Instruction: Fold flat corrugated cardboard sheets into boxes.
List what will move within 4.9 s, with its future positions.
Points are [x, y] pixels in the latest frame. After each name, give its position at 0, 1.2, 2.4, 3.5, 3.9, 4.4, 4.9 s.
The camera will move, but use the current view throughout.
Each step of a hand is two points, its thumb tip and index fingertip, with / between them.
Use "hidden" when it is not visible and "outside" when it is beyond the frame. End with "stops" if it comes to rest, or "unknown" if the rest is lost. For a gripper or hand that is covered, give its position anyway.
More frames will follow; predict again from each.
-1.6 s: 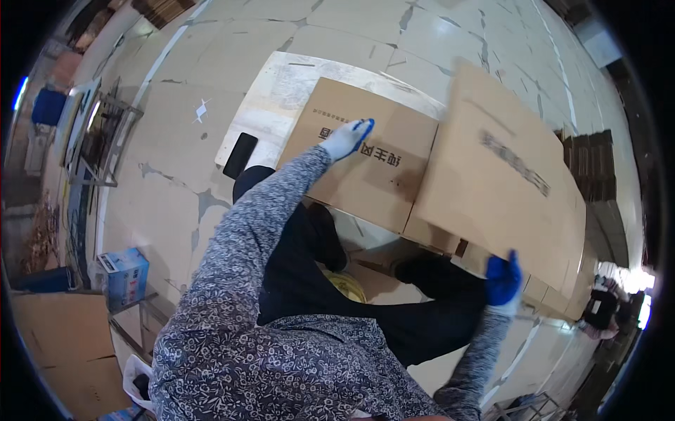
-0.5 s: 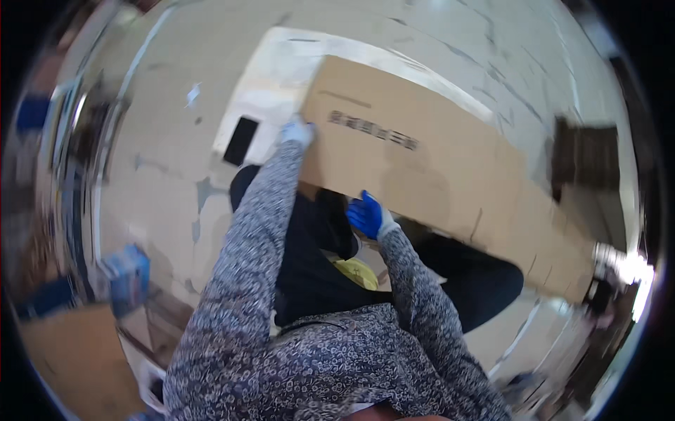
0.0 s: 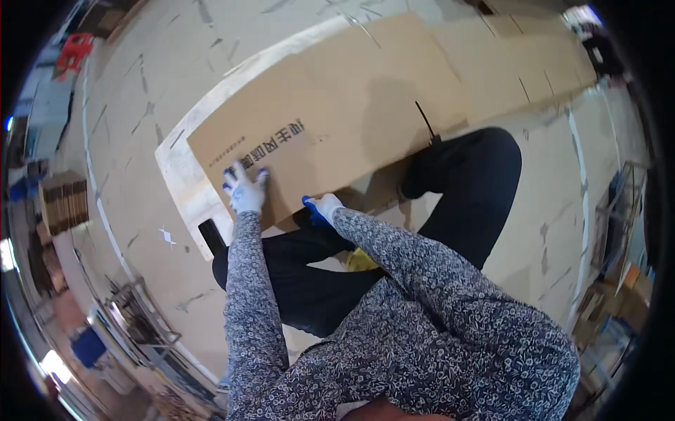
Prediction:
printed brown cardboard box sheet: [327, 121] [310, 126] [303, 138] [297, 145] [307, 130] [314, 125] [302, 132]
left hand: [264, 174]/[234, 157] [299, 172]/[269, 148] [297, 178]/[267, 152] [338, 138]/[327, 112] [266, 155]/[237, 145] [230, 181]/[228, 192] [321, 135]/[304, 110]
right hand: [303, 197]/[307, 209] [363, 152]/[352, 125] [359, 118]/[360, 87] [349, 134]/[340, 110] [400, 102]/[416, 77] [413, 124]/[414, 122] [399, 125]/[410, 123]

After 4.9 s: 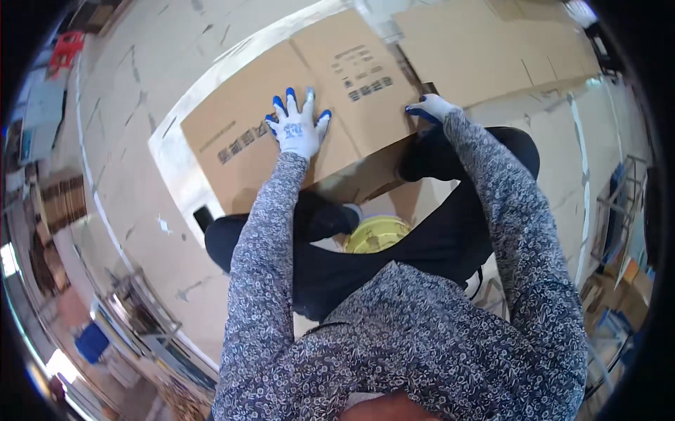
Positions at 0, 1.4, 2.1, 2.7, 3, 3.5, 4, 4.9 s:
printed brown cardboard box sheet: [496, 47] [492, 80] [515, 53] [316, 70] [312, 97] [316, 103] stops
left hand: [324, 113]/[306, 88] [323, 121]/[311, 94] [330, 107]/[308, 85] [221, 145]/[210, 155] [233, 158]/[216, 172] [229, 156]/[219, 176] [221, 162]/[196, 167] unknown
right hand: [406, 104]/[417, 103] [531, 112]/[528, 123] [576, 95]/[566, 86] [371, 128]/[365, 120] [362, 137]/[358, 143] [350, 152]/[357, 167] [337, 158]/[330, 166] [487, 74]/[484, 59]

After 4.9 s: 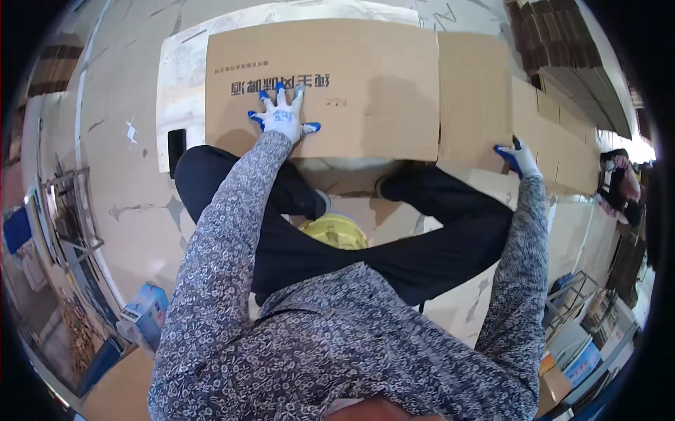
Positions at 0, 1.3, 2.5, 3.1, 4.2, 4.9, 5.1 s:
printed brown cardboard box sheet: [337, 93] [330, 92] [326, 98] [320, 107] [334, 89] [323, 89] [323, 89]
printed brown cardboard box sheet: [559, 137] [559, 137] [559, 137] [559, 137] [549, 145] [518, 160] [504, 160]
right hand: [500, 149]/[504, 136] [444, 96]/[442, 99] [377, 107]/[391, 77] [384, 133]/[390, 93] [457, 162]/[473, 144] [526, 203]/[521, 205] [504, 199]/[498, 196]

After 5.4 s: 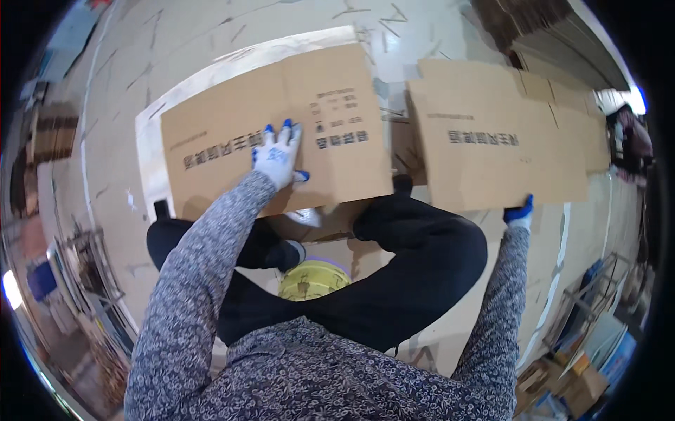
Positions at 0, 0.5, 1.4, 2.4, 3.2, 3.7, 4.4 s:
printed brown cardboard box sheet: [501, 142] [397, 84] [231, 164] [274, 166] [243, 163] [273, 146] [254, 154]
left hand: [302, 177]/[296, 124] [239, 104]/[270, 109] [204, 165]/[191, 164] [267, 185]/[247, 146] [265, 190]/[246, 151] unknown
right hand: [530, 193]/[519, 184] [511, 163]/[496, 149] [301, 187]/[301, 205] [484, 123]/[478, 115] [333, 147]/[343, 117] [397, 98]/[397, 105] [383, 103]/[396, 101]

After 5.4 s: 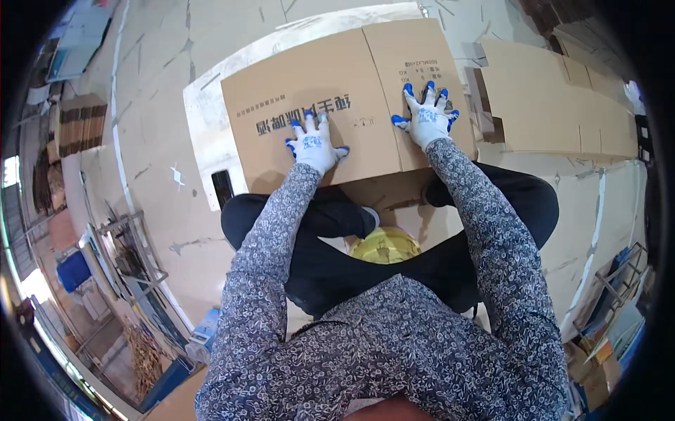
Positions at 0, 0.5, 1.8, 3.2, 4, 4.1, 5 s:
printed brown cardboard box sheet: [346, 105] [343, 120] [368, 104] [358, 101] hidden hidden hidden
printed brown cardboard box sheet: [559, 103] [559, 103] [557, 102] [552, 120] [307, 137] [315, 130] [337, 125]
left hand: [344, 148]/[326, 111] [379, 87]/[372, 62] [375, 123]/[370, 94] [382, 120]/[376, 92] [231, 128]/[227, 134] [259, 122]/[254, 132] [243, 143]/[238, 142]

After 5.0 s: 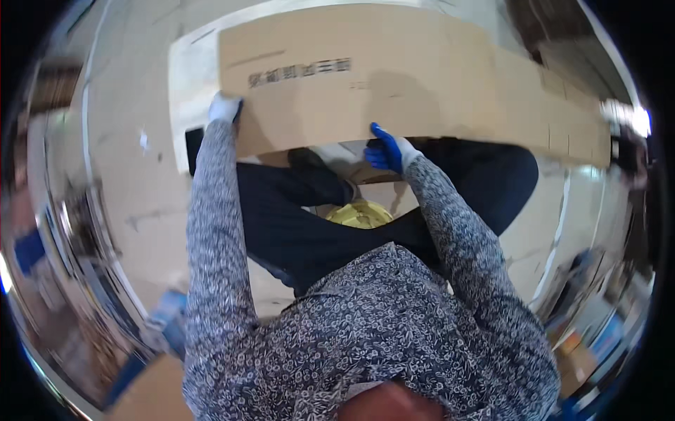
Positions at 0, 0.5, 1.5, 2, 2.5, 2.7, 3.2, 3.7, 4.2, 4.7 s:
printed brown cardboard box sheet: [359, 79] [377, 85] [360, 76] [355, 81] [363, 78] [358, 81] [357, 80] [352, 78] [352, 83] [348, 78]
left hand: [240, 96]/[233, 96] [334, 109]/[318, 67] [350, 116]/[338, 73] unknown
right hand: [371, 124]/[365, 146] [370, 129]/[362, 147] [455, 136]/[467, 101] [430, 95]/[443, 84] [469, 70]/[457, 74] [469, 66]/[462, 72] [455, 68]/[468, 71] [402, 98]/[414, 62] [402, 105]/[411, 69] [404, 121]/[407, 76]

